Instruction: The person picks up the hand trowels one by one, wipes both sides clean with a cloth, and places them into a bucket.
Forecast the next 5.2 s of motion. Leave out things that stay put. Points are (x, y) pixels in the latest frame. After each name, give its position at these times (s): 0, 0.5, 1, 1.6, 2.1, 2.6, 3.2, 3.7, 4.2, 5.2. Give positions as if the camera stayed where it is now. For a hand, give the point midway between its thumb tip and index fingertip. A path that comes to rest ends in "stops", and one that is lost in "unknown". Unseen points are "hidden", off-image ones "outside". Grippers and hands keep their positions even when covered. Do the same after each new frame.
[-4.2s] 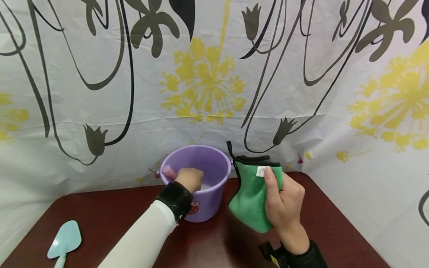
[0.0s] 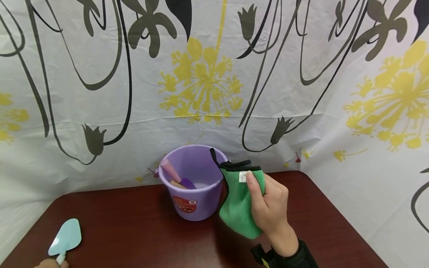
green cloth with black trim: (240, 199) (239, 201) (239, 199) (236, 201) (232, 202) (226, 208) (214, 217) (212, 216) (213, 212) (231, 196)
light blue hand trowel: hidden hidden (92, 209) (159, 181) (191, 175) (199, 181) (195, 182) (194, 182) (196, 184) (200, 192)
right hand: (253, 187) (251, 186) (253, 185) (253, 184) (249, 180) (241, 180) (227, 185) (216, 198) (222, 196) (240, 184)

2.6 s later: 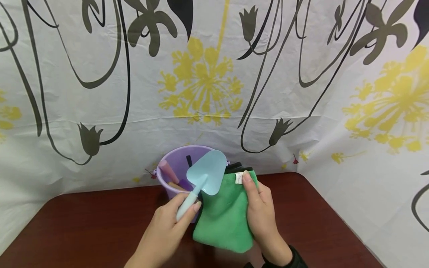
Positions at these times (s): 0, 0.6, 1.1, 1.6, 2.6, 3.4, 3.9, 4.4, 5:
green cloth with black trim: (226, 210) (215, 218) (212, 218) (213, 214) (231, 198) (234, 199) (231, 200) (207, 216) (211, 213)
light blue hand trowel: (202, 182) (197, 184) (195, 184) (198, 186) (204, 195) (206, 197) (206, 197) (209, 201) (209, 201)
left hand: (200, 206) (191, 209) (191, 209) (194, 211) (197, 220) (198, 221) (198, 221) (198, 225) (198, 225)
right hand: (241, 181) (227, 186) (216, 199) (222, 197) (240, 185) (243, 186) (238, 189) (227, 193) (232, 189)

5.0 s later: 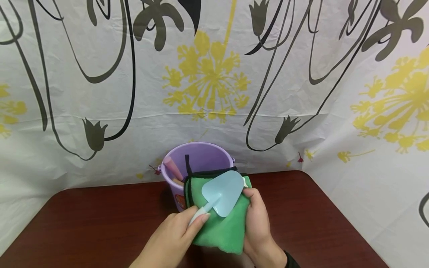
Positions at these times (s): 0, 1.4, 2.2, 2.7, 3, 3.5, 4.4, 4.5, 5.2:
green cloth with black trim: (218, 212) (253, 193) (228, 205) (215, 212) (210, 215) (215, 213) (235, 203) (237, 201) (247, 197)
right hand: (239, 188) (275, 178) (249, 184) (237, 193) (234, 195) (242, 194) (256, 179) (261, 179) (260, 189)

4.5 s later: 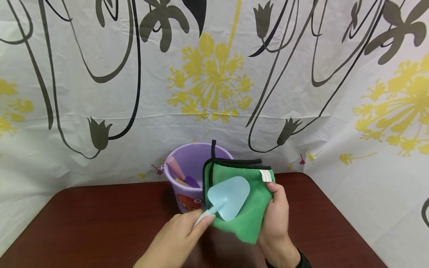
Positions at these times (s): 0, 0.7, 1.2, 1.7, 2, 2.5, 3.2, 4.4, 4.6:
green cloth with black trim: (240, 201) (250, 197) (247, 185) (248, 181) (247, 181) (246, 184) (241, 186) (234, 187) (234, 186)
light blue hand trowel: (223, 203) (220, 202) (218, 203) (217, 203) (216, 203) (216, 206) (208, 212) (198, 214) (202, 212)
right hand: (263, 179) (263, 189) (246, 194) (238, 197) (236, 198) (232, 201) (224, 206) (219, 211) (223, 208)

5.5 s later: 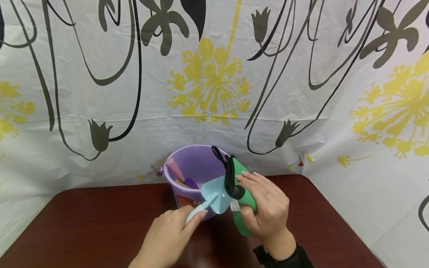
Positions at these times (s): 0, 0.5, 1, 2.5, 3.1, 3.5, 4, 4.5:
green cloth with black trim: (241, 191) (234, 183) (228, 188) (236, 184) (238, 197) (231, 193) (224, 190) (218, 198)
light blue hand trowel: (212, 199) (209, 199) (193, 216) (208, 201) (210, 199) (206, 199) (192, 212) (194, 211)
left hand: (202, 221) (201, 224) (197, 226) (201, 225) (199, 224) (198, 223) stops
right hand: (247, 192) (234, 196) (212, 211) (230, 198) (242, 189) (233, 197) (211, 210) (203, 223)

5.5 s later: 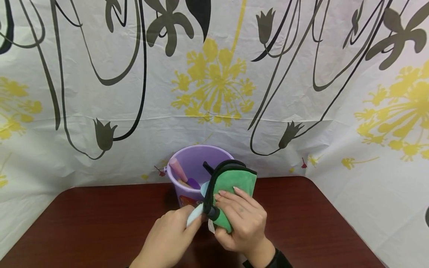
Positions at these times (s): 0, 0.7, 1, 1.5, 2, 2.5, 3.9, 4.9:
green cloth with black trim: (231, 191) (233, 188) (235, 187) (241, 195) (249, 199) (255, 197) (265, 191) (259, 193)
light blue hand trowel: (200, 207) (204, 204) (207, 203) (213, 201) (212, 197) (208, 192) (198, 180) (198, 171)
left hand: (199, 223) (202, 224) (204, 224) (206, 225) (202, 222) (198, 218) (179, 191) (186, 177)
right hand: (222, 213) (226, 208) (230, 204) (245, 192) (269, 187) (278, 184) (295, 178) (288, 182)

